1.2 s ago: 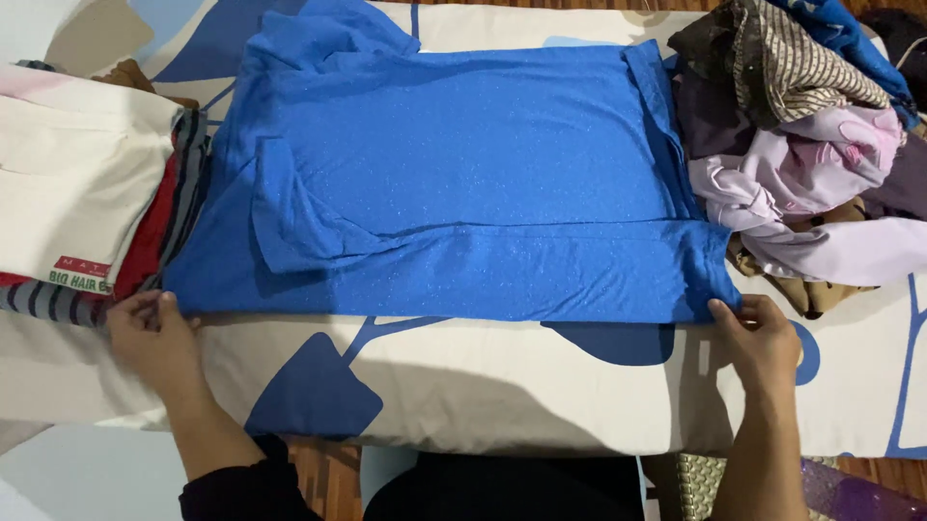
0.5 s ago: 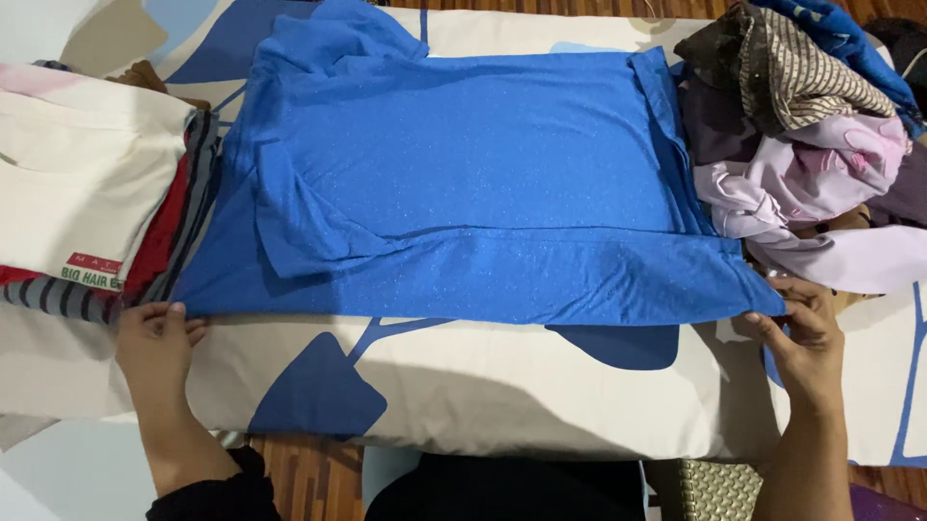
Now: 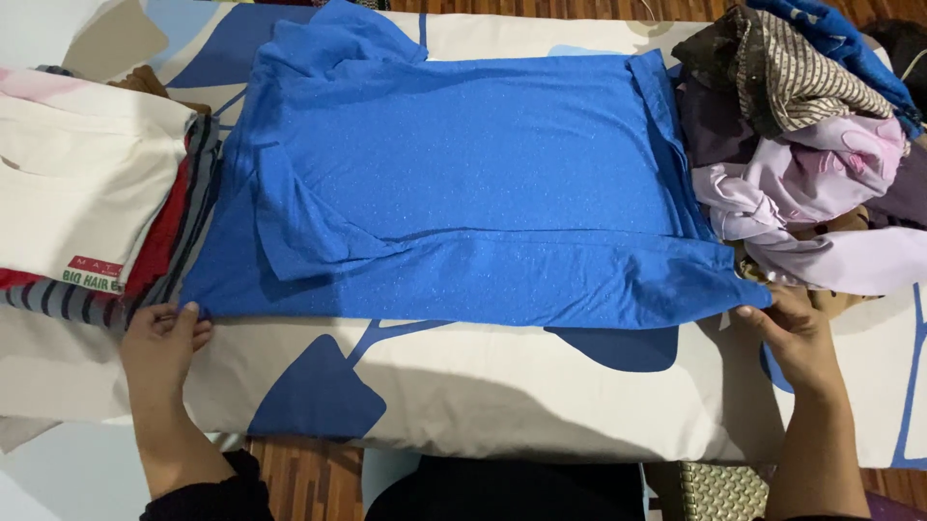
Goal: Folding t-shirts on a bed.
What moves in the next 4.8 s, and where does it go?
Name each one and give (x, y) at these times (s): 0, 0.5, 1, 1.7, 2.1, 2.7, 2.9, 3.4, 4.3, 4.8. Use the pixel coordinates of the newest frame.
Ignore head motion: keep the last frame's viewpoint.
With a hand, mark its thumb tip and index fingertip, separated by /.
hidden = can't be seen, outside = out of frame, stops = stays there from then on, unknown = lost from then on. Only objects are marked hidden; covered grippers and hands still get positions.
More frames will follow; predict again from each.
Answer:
blue t-shirt: (456, 192) (455, 231) (467, 251) stops
left hand: (190, 307)/(180, 307) (167, 351)/(156, 348) (190, 357)/(169, 351) (356, 303)/(349, 291) (442, 314)/(443, 292) (559, 367)/(538, 305) (563, 371)/(540, 305) stops
right hand: (743, 312)/(739, 306) (785, 371)/(785, 365) (786, 332)/(804, 311) (745, 320)/(748, 314) (721, 307)/(738, 284) (632, 357)/(657, 297) (745, 345)/(771, 325) (755, 315)/(772, 317) (759, 311)/(769, 316) (670, 353)/(692, 306)

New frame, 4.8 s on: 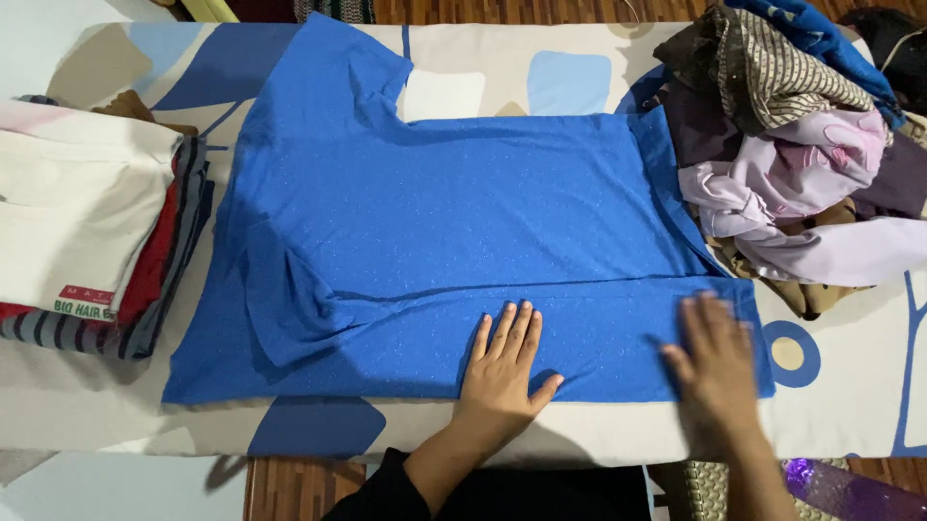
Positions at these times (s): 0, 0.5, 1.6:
left hand: (559, 379)/(533, 314) (558, 378)/(533, 312) (233, 305)/(237, 287)
right hand: (663, 354)/(682, 307) (748, 344)/(785, 345) (368, 318)/(351, 290)

